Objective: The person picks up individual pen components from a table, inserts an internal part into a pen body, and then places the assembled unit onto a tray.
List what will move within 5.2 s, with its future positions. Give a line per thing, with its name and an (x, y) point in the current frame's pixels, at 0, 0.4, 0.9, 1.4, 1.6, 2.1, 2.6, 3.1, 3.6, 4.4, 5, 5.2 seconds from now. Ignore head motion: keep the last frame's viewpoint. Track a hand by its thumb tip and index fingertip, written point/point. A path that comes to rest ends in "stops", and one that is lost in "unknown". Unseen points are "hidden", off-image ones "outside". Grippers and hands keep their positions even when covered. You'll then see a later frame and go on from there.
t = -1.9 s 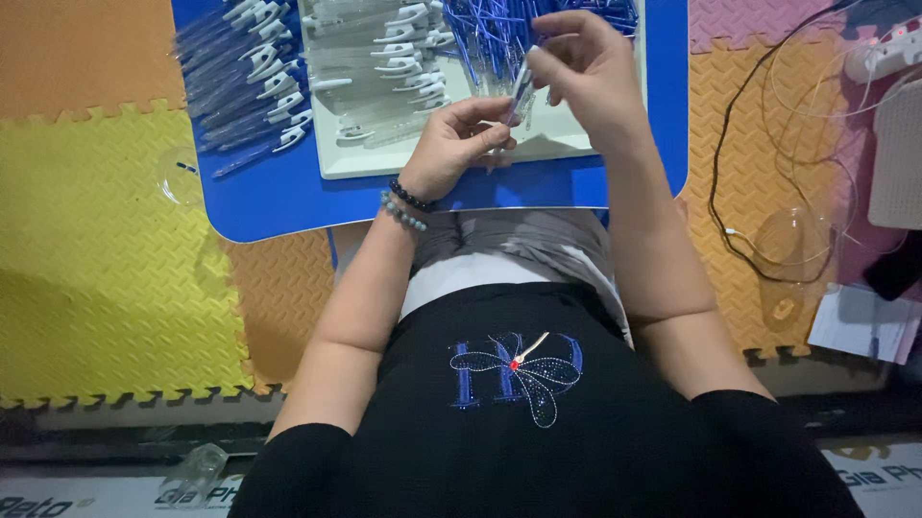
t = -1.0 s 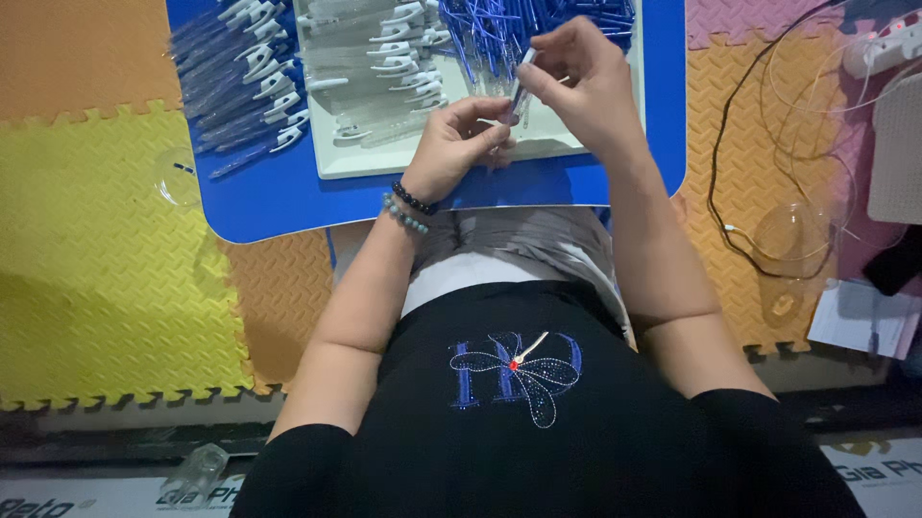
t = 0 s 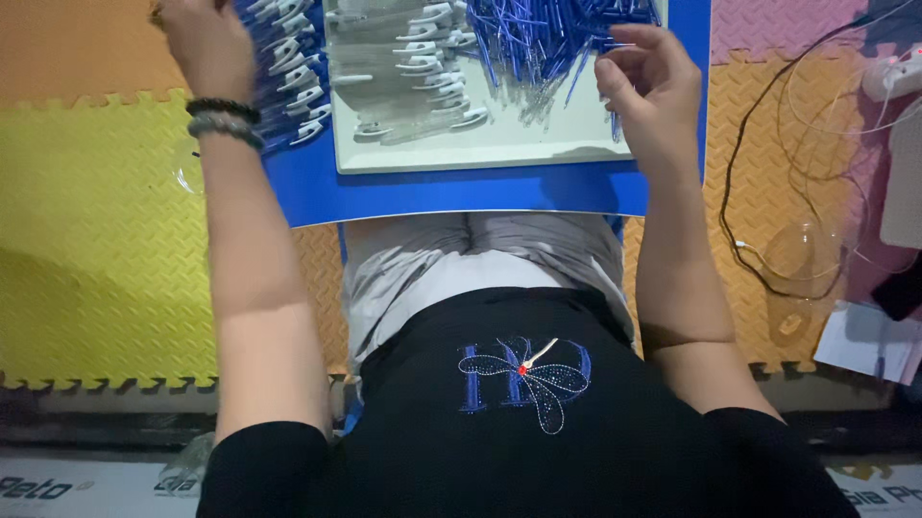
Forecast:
clear pen barrel with white clip: (438, 127) (438, 127) (438, 127) (444, 124) (489, 91) (508, 97) (514, 93) (550, 88) (556, 93) (489, 73) (500, 69) (504, 69)
left hand: outside (251, 13)/outside (412, 137)/(406, 130) (450, 118)/(455, 102) (490, 91)/(478, 79) (488, 96)/(473, 90) (492, 95)/(477, 95) (518, 107)/(510, 100) (547, 120)/(555, 97) (498, 85)/(510, 66) (511, 99)/(522, 81) (514, 103)/(526, 84)
right hand: (601, 62)/(611, 36) (640, 64)/(640, 61) (550, 120)/(556, 105) (585, 109)/(569, 101) (570, 94)/(575, 89) (573, 87)/(587, 86) (579, 84)/(580, 74) (614, 69)/(609, 67) (609, 51)/(612, 59) (584, 87)/(603, 59) (592, 92)/(598, 62) (592, 79)/(601, 55)

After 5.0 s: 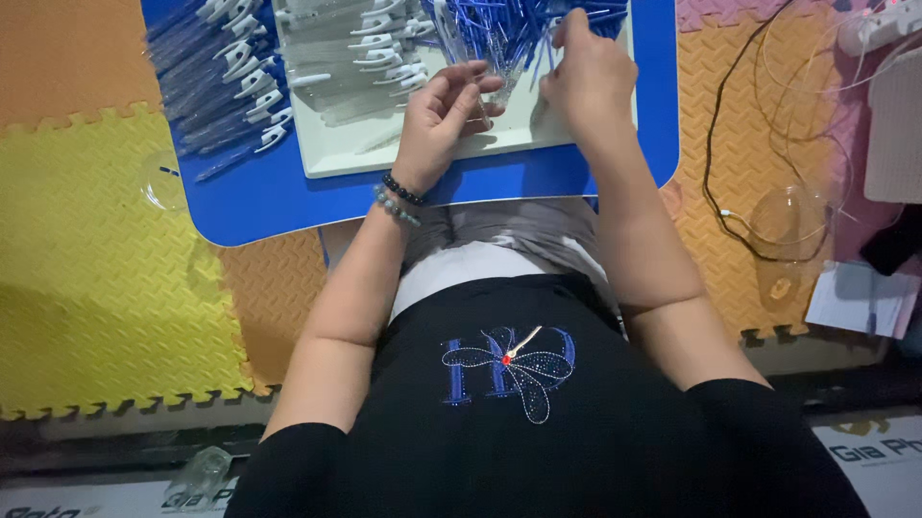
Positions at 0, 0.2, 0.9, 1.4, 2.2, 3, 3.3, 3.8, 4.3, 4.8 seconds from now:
clear pen barrel with white clip: (461, 60) (465, 60) (473, 59) (474, 59) (475, 63) (500, 81) (501, 81) (505, 79) (496, 69) (482, 65)
thin blue ink refill: hidden hidden hidden hidden (548, 55) (530, 19) (529, 18) (507, 74) hidden hidden
left hand: (475, 91)/(486, 71) (478, 95)/(489, 74) (484, 101)/(490, 83) (485, 98)/(489, 69) (486, 99)/(490, 72) (496, 118)/(499, 88) (497, 120)/(500, 90) (495, 116)/(499, 85) (489, 107)/(493, 80) (485, 101)/(482, 79)
right hand: (561, 75)/(564, 44) (560, 62)/(566, 36) (552, 69)/(560, 22) (557, 71)/(555, 45) (556, 72)/(559, 44) outside outside (524, 4)/outside (553, 14)/(549, 9) (535, 88)/(527, 60)

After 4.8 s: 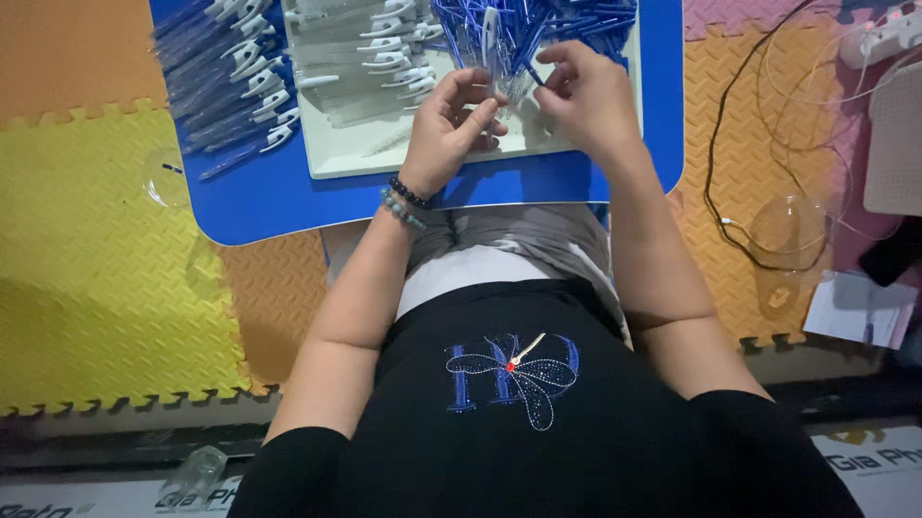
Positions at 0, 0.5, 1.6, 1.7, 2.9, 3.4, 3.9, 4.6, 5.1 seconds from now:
clear pen barrel with white clip: (491, 66) (508, 78) (518, 87) stops
blue pen plunger: (536, 76) (559, 37) (546, 25) (545, 26) (538, 18) (537, 24) (542, 23) stops
left hand: (493, 102)/(491, 80) (502, 115)/(506, 88) (506, 121)/(510, 93) (507, 121)/(511, 94) (498, 113)/(508, 86) (503, 115)/(507, 88) stops
right hand: (543, 90)/(536, 62) (542, 63)/outside outside outside outside outside outside outside outside

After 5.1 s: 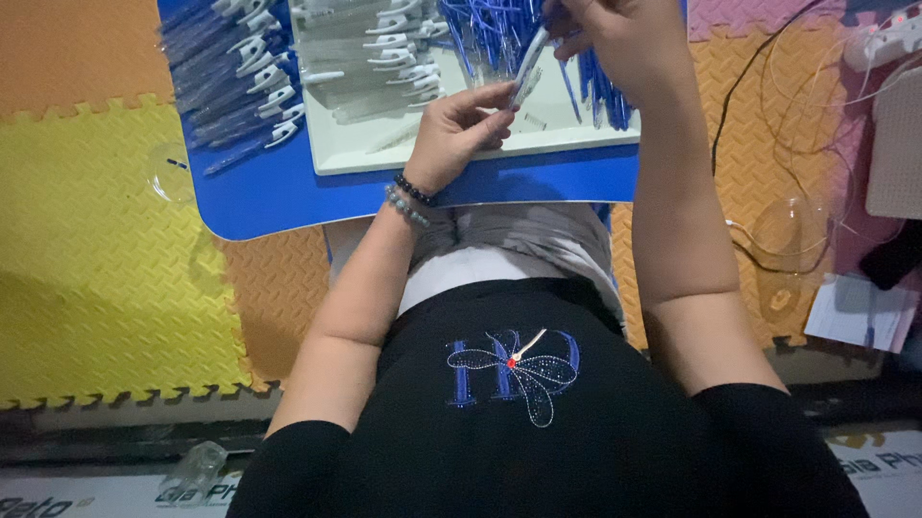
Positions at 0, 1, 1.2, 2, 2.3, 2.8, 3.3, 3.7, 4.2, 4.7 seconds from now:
right hand: outside outside outside outside/(549, 0) outside/(547, 12) outside/(543, 9) outside/(540, 4) (549, 3)/(544, 20) (548, 25)/(544, 29) (550, 30)/(554, 40)

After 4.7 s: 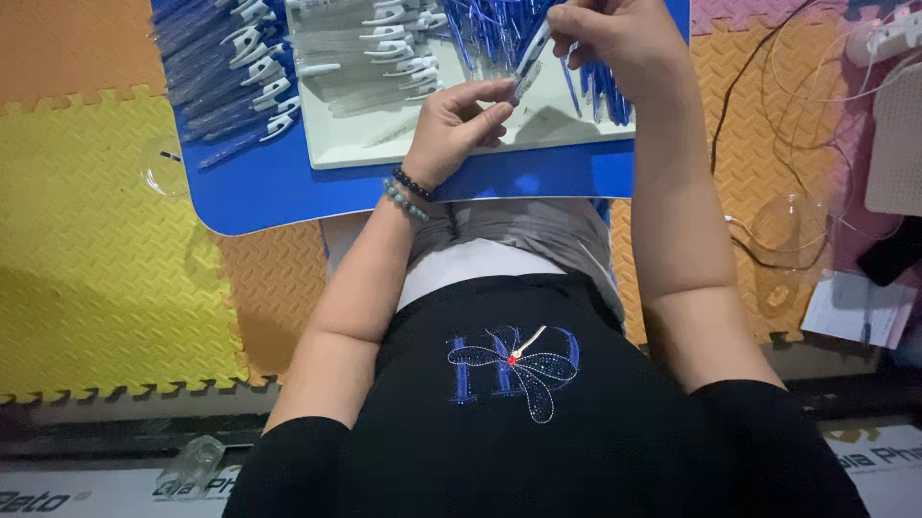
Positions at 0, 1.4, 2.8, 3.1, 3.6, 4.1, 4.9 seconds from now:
clear pen barrel with white clip: hidden (410, 115) (410, 115) (410, 115) (485, 86) (517, 106) (517, 103)
right hand: (551, 19)/(555, 30) (552, 20)/(559, 33) (594, 36)/(592, 39) (538, 102)/(538, 102) (543, 44)/(548, 32) (543, 30)/(553, 26) (540, 41)/(550, 40)

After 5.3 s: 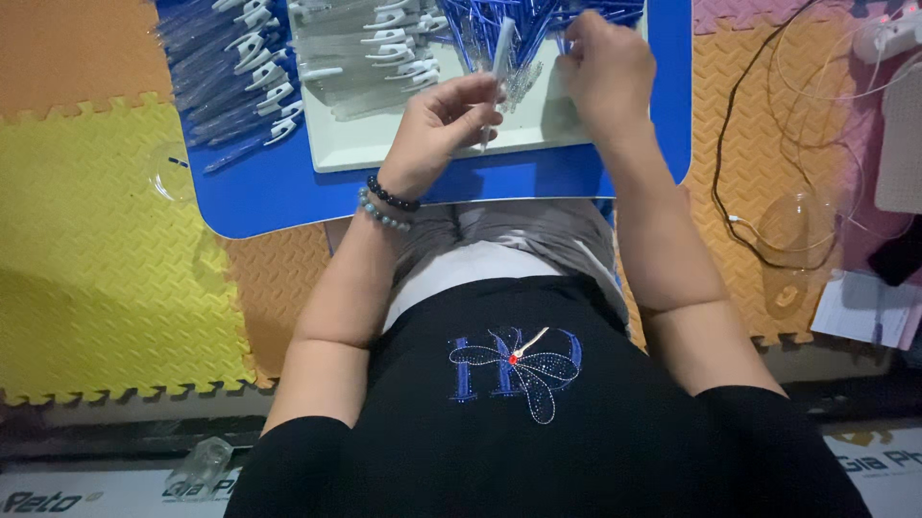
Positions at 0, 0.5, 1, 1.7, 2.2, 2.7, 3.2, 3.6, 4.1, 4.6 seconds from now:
thin blue ink refill: hidden hidden (541, 30) (510, 57) (503, 83) hidden hidden hidden hidden hidden
right hand: (575, 54)/(571, 39) (564, 57)/outside outside (528, 7)/(522, 5) (527, 16)/(532, 11) (635, 15)/(641, 20) (597, 38)/(605, 46) (591, 44)/(595, 52) outside outside

